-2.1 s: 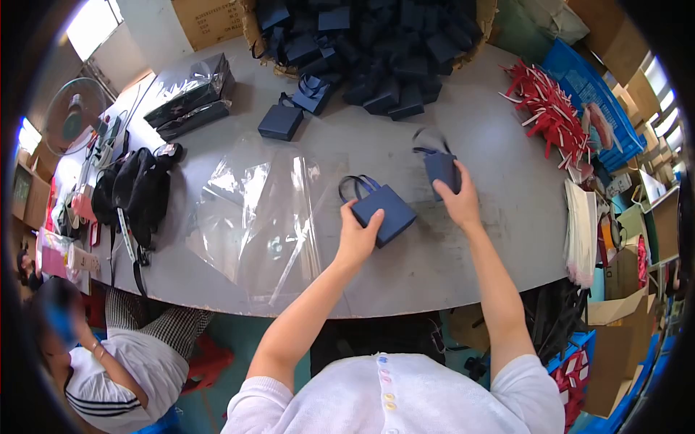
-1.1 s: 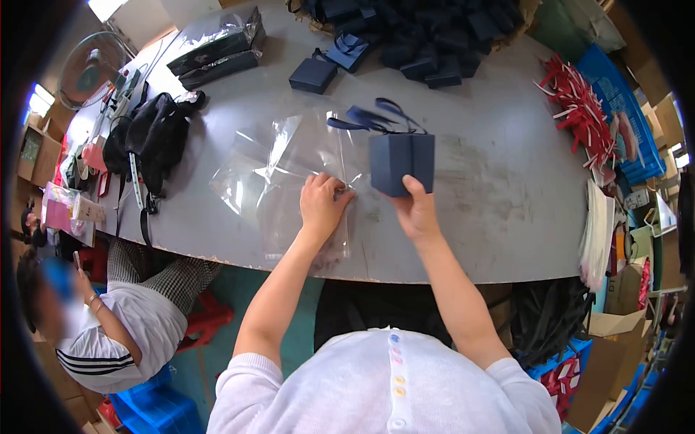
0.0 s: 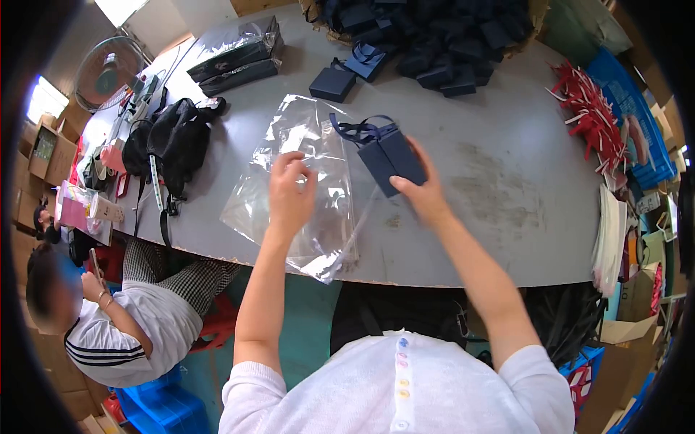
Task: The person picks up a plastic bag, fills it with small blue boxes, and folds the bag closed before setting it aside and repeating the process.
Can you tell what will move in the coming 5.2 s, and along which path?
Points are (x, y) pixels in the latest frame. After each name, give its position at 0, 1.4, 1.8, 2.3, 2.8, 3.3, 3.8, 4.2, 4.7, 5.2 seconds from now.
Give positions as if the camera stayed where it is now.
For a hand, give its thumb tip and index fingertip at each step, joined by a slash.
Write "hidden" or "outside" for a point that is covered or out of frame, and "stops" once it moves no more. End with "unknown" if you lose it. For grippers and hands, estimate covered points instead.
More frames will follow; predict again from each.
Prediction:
clear plastic bag: (304, 190) (415, 199) (442, 178) (442, 178) (442, 178) (442, 178) (438, 198) (427, 191) (429, 186) (438, 189)
small blue box with ribbon handles: (378, 169) (432, 146) (435, 147) (439, 149) (439, 149) (439, 149) (439, 149) hidden hidden hidden
small blue box with ribbon handles: (402, 159) (451, 133) stops
small blue box with ribbon handles: hidden hidden hidden (441, 70) (521, 179) (518, 211) (572, 244) (445, 222) hidden hidden
small blue box with ribbon handles: (458, 81) (458, 81) (458, 81) (516, 149) (559, 183) (533, 214) (587, 238) (452, 197) (418, 149) (422, 145)
left hand: (309, 169)/(303, 173) (358, 182)/(355, 181) (404, 99)/(406, 75) (434, 83)/(431, 61) (523, 177)/(499, 168) (451, 232)/(455, 217) (429, 215)/(426, 211) (450, 217)/(449, 212) (390, 222)/(391, 221) (386, 84)/(385, 57)
right hand: (398, 179)/(410, 138) (443, 162)/(470, 138) (487, 83)/(499, 78) (522, 143)/(524, 133) (563, 180)/(564, 180) (517, 221)/(549, 208) (580, 265)/(585, 225) (445, 228)/(454, 181) (404, 179)/(430, 140) (490, 59)/(502, 60)

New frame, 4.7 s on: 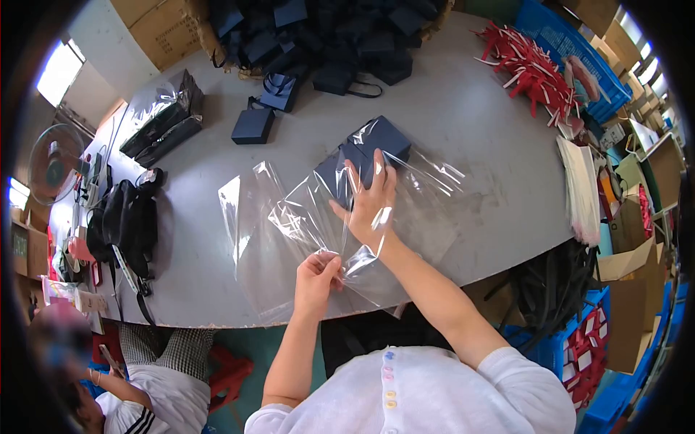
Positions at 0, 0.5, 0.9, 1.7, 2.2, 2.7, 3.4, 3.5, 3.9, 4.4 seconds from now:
small blue box with ribbon handles: hidden hidden hidden (450, 93) (497, 163) (496, 163) (467, 162) (489, 149) (467, 157) (471, 169)
small blue box with ribbon handles: hidden hidden hidden hidden (486, 192) (486, 192) (486, 192) (486, 192) (455, 169) (457, 181)
small blue box with ribbon handles: hidden hidden hidden (445, 115) (498, 187) (498, 187) (499, 155) stops
left hand: (337, 258)/(338, 255) (300, 113)/(293, 85) (368, 67)/(383, 47) (340, 87)/(349, 63) (410, 251)/(422, 207) (477, 229)/(488, 180) (365, 259)/(369, 221) (358, 263)/(361, 223) (350, 235)/(355, 218) (376, 241)/(352, 211)
right hand: (340, 208)/(353, 162) (404, 50)/(418, 47) (390, 53)/(398, 56) (467, 91)/(476, 94) (513, 172)/(524, 147) (506, 182)/(521, 148) (467, 182)/(488, 153) (473, 169)/(496, 144) (451, 181)/(477, 150) (462, 190)/(485, 159)

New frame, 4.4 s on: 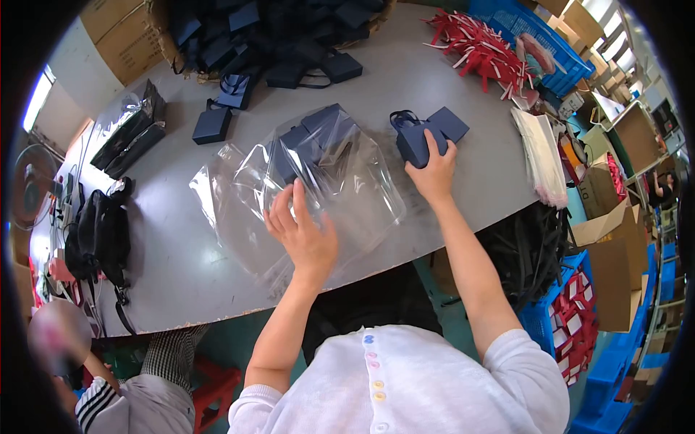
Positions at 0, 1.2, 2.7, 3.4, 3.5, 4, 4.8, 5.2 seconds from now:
clear plastic bag: (326, 184) (314, 193) (335, 190) (317, 183) (329, 181) (332, 177) (340, 181) (338, 176)
small blue box with ribbon handles: (421, 142) (287, 203) (271, 170) stops
small blue box with ribbon handles: (407, 153) (276, 220) (303, 219) hidden hidden hidden hidden hidden
small blue box with ribbon handles: (448, 126) (448, 126) (448, 126) (448, 126) (448, 126) (448, 126) (436, 131) (467, 158)
small blue box with ribbon handles: (341, 68) (341, 68) (341, 68) (341, 68) (341, 68) (418, 92) (447, 124) (475, 147)
left hand: (330, 214)/(301, 184) (275, 246)/(274, 244) (319, 254)/(316, 250) (286, 259)/(283, 258) (289, 263)/(285, 260) (286, 260)/(284, 257) (309, 237)/(312, 205) (330, 193)/(333, 180)
right hand: (414, 162)/(432, 129) (283, 236)/(283, 187) (334, 227)/(332, 186) (352, 185)/(331, 161) (346, 88)/(353, 65) (424, 104)/(422, 74) (438, 145)/(456, 116) (491, 170)/(473, 134)

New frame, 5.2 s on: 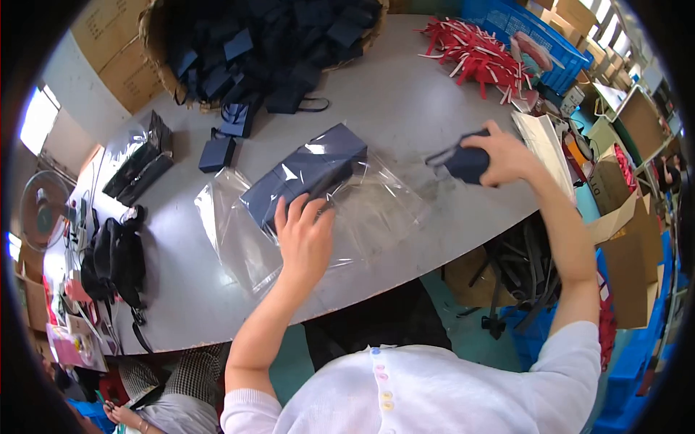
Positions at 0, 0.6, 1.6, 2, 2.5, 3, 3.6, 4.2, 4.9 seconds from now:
clear plastic bag: (337, 201) (330, 206) (343, 225) (337, 213) (337, 213) (337, 213) (337, 213) (346, 214) (340, 206)
small blue box with ribbon handles: (465, 171) (360, 190) hidden hidden hidden hidden hidden hidden hidden
small blue box with ribbon handles: (472, 159) (373, 175) (376, 189) stops
small blue box with ribbon handles: (217, 154) (217, 154) (217, 154) (217, 154) (225, 146) (453, 240) (434, 219) (479, 241) (343, 236)
small blue box with ribbon handles: (285, 99) (285, 99) (285, 99) (285, 99) (332, 102) (484, 179) (447, 213) (492, 227) (342, 218)
left hand: (327, 219)/(330, 207) (378, 263)/(372, 240) (416, 250)/(412, 221) (238, 172)/(220, 145) (238, 158)/(217, 122) (465, 259)/(447, 224) (378, 257)/(378, 226) (322, 250)/(323, 245) (340, 257)/(340, 251)
right hand: (489, 183)/(469, 147) (369, 206)/(375, 164) (423, 225)/(426, 220) (304, 112)/(289, 95) (337, 113)/(329, 90) (480, 198)/(501, 168) (440, 228)/(464, 196) (498, 262)/(488, 225) (356, 271)/(367, 235)

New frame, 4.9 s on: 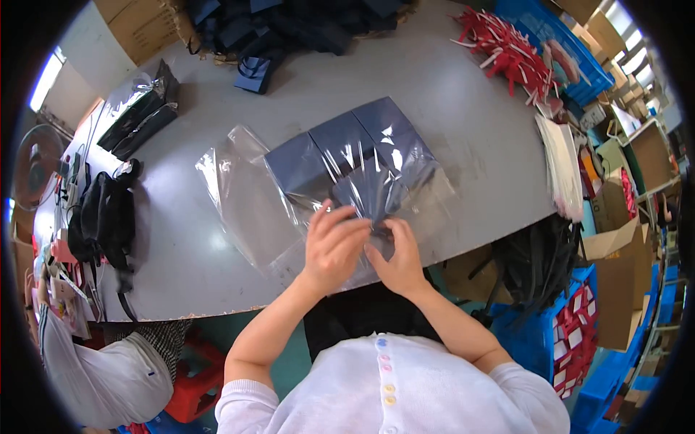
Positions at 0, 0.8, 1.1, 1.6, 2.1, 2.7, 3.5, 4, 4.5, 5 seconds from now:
small blue box with ribbon handles: (253, 74) (257, 73) (294, 71) (394, 207) (494, 257) (345, 292) (346, 295) (336, 277) stops
small blue box with ribbon handles: hidden (327, 33) (322, 31) (413, 222) (496, 265) (328, 310) (333, 306) (346, 283) (344, 291) (343, 294)
left hand: (363, 235)/(366, 228) (266, 74)/(244, 65) (301, 77)/(303, 52) (405, 231)/(365, 169) (353, 245)/(350, 223) (302, 268)/(299, 264) (305, 267)/(302, 266) (311, 262)/(309, 256) (317, 275)/(315, 279) (320, 282)/(317, 282)
right hand: (373, 251)/(389, 214) (331, 46)/(338, 28) (320, 68)/(330, 28) (423, 236)/(437, 159) (519, 268)/(501, 223) (367, 297)/(338, 254) (371, 298)/(343, 258) (350, 279)/(350, 234) (350, 283)/(356, 239) (353, 284)/(361, 248)

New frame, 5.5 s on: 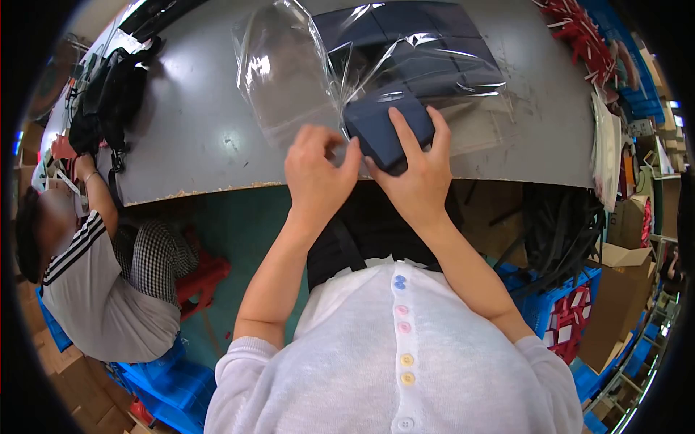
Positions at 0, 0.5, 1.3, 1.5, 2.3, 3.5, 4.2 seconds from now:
clear plastic bag: (413, 67) (409, 63) (415, 44) (408, 46) (395, 56) (394, 31) outside
small blue box with ribbon handles: (451, 21) (451, 21) (451, 21) (451, 21) (451, 21) (440, 15) outside
small blue box with ribbon handles: (400, 21) (400, 21) (400, 21) (400, 21) (400, 21) (388, 9) outside
small blue box with ribbon handles: (345, 28) (345, 28) (345, 28) (345, 28) (345, 28) (332, 7) outside
small blue box with ribbon handles: (475, 60) (475, 60) (475, 60) (475, 60) (475, 60) (460, 40) outside
small blue box with ribbon handles: (426, 63) (426, 63) (426, 63) (426, 63) (426, 63) (401, 39) outside
small blue box with ribbon handles: (391, 125) (396, 111) (383, 30) (383, 30) (383, 30) (345, 21) outside
left hand: (356, 149)/(352, 148) (352, 136)/(353, 131) (416, 148)/(426, 131) (450, 135)/(453, 115) (411, 156)/(417, 151) (296, 70)/(287, 78) outside
right hand: (379, 160)/(396, 110) (372, 145)/(398, 97) (455, 118)/(441, 88) (461, 105)/(453, 86) (415, 39)/(423, 38) (498, 69)/(497, 78) outside

